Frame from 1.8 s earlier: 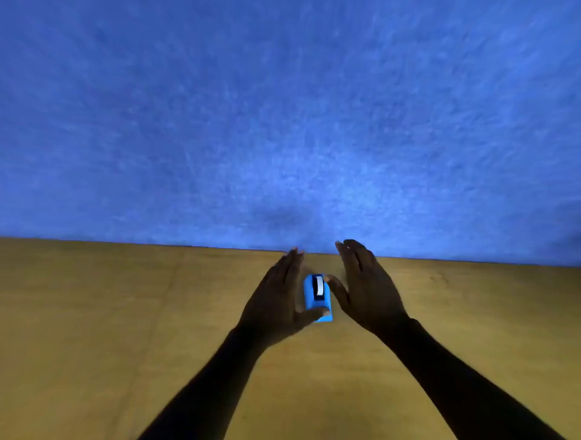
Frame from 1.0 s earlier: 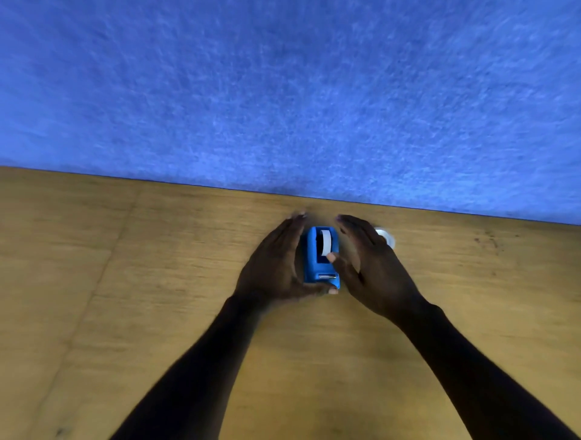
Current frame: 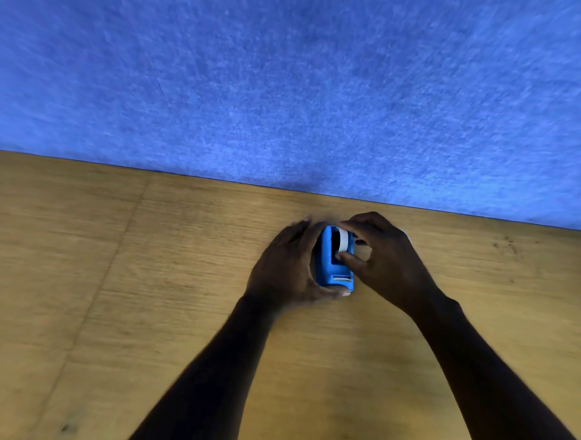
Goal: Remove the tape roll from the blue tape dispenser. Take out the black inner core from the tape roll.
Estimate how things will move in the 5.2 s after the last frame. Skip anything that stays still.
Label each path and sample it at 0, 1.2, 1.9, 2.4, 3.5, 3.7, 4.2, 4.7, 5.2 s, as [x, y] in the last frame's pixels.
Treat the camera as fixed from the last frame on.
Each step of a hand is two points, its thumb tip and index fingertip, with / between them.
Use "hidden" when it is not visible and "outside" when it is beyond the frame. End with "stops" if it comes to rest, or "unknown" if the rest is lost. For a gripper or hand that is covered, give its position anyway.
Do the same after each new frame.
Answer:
white tape roll: [342, 240] [344, 239] [353, 226] [424, 189] hidden hidden hidden hidden hidden
black inner core: [336, 240] [337, 239] [349, 226] [416, 187] hidden hidden hidden hidden hidden
left hand: [348, 292]/[324, 218] [348, 292]/[325, 217] [349, 279]/[320, 209] [370, 171]/[393, 173] unknown
right hand: [336, 252]/[338, 217] [339, 251]/[339, 219] [348, 239]/[353, 209] [414, 207]/[424, 160] unknown

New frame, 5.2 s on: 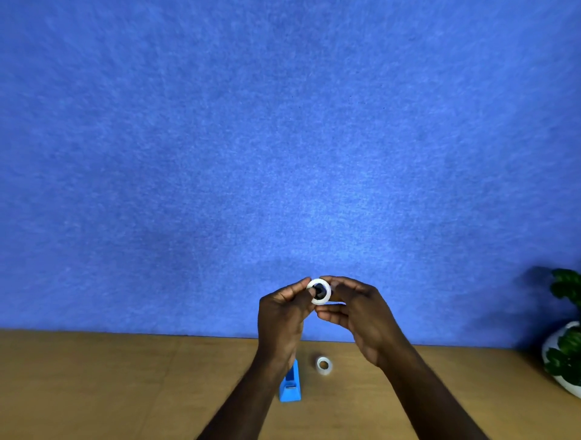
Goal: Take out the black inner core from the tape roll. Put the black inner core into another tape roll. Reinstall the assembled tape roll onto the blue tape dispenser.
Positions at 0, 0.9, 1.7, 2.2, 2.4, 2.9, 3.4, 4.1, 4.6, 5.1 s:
white tape roll: [319, 291] [318, 320] [314, 344] stops
black inner core: [320, 291] [359, 316] [382, 365] [357, 350] [338, 344] [313, 346] [303, 344] [315, 322] [312, 328] [306, 340]
translucent tape roll: [324, 365] [324, 365] [324, 365] [324, 365] [324, 365] [324, 365] [324, 356] [321, 322] [317, 329] [310, 340]
left hand: [316, 289]/[321, 280] [313, 313]/[315, 309] [309, 342]/[307, 340] [317, 325]/[315, 326] [336, 351]/[335, 338] [315, 353]/[316, 339] [306, 349]/[304, 335] [314, 325]/[317, 314] [311, 331]/[308, 310] [294, 359]/[280, 332]
right hand: [331, 284]/[317, 282] [363, 314]/[355, 312] [393, 366]/[378, 366] [362, 350]/[356, 344] [341, 345]/[341, 335] [324, 369]/[334, 359] [319, 357]/[325, 357] [320, 329]/[318, 314] [316, 338]/[312, 321] [307, 348]/[306, 332]

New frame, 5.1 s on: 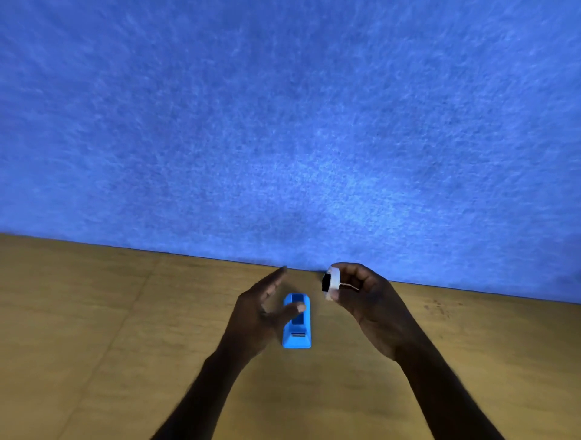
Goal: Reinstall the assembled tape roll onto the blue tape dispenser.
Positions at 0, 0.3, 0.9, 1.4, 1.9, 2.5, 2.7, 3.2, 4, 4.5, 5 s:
black inner core: [327, 283] [309, 296] [295, 300] [293, 300] [293, 303] stops
translucent tape roll: [333, 283] [317, 296] [304, 300] [302, 300] stops
left hand: [306, 306]/[287, 265] [303, 363]/[281, 287] [304, 355]/[285, 287] [302, 346]/[285, 287] [302, 346]/[284, 288] [302, 346]/[283, 289] [302, 347]/[284, 287] [293, 308]/[289, 284] [298, 310]/[291, 287] stops
right hand: [328, 295]/[328, 271] [311, 308]/[314, 284] [302, 313]/[301, 287] [298, 315]/[297, 288] [297, 316]/[297, 292] [297, 318]/[298, 294] [296, 317]/[298, 295] [300, 309]/[299, 295] [299, 306]/[294, 288] stops

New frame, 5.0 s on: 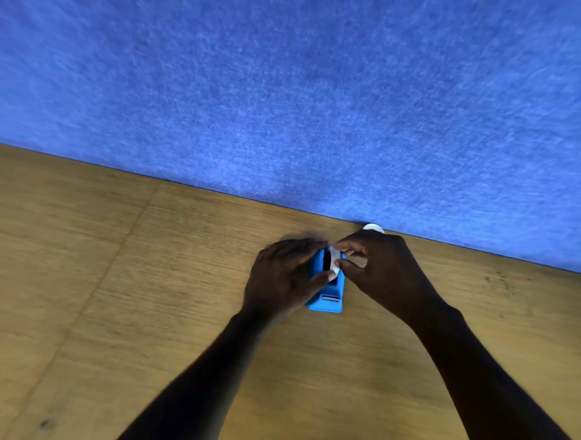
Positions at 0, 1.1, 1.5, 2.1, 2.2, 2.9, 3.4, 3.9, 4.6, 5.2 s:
right hand: [337, 259]/[333, 243] [333, 262]/[329, 241] [341, 255]/[333, 249] [338, 256]/[331, 249] [337, 254]/[331, 247] [334, 250]/[331, 252] [335, 254]/[332, 253] [334, 249]/[332, 252] [337, 255]/[335, 258] [342, 259]/[338, 260]

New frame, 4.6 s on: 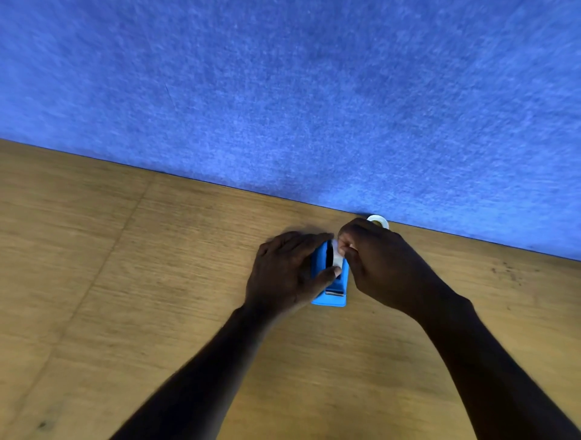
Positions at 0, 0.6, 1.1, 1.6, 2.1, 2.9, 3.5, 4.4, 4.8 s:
left hand: [336, 267]/[327, 234] [338, 269]/[328, 228] [336, 271]/[326, 226] [331, 265]/[330, 235] [330, 244]/[330, 243] [336, 274]/[332, 234] [318, 261]/[330, 232] stops
right hand: [342, 249]/[339, 252] [347, 254]/[343, 254] [350, 266]/[347, 268] [347, 274]/[348, 278] [347, 274]/[347, 279] [353, 268]/[348, 269] [341, 297]/[341, 294] [339, 298]/[336, 296] [336, 301]/[333, 295]

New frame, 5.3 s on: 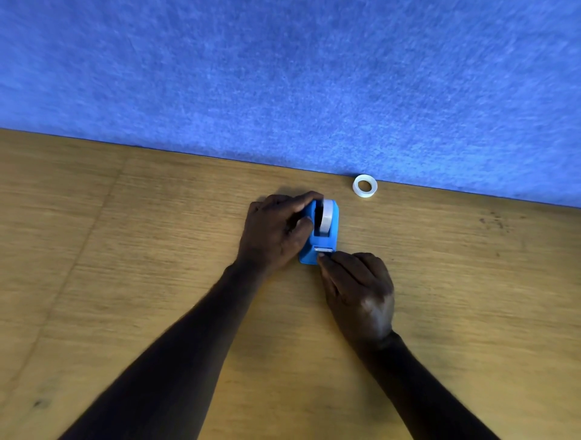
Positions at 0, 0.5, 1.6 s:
left hand: [306, 215]/[318, 190] [304, 215]/[319, 192] [288, 216]/[290, 187]
right hand: [326, 259]/[324, 255] [325, 258]/[322, 255] [337, 275]/[335, 267]

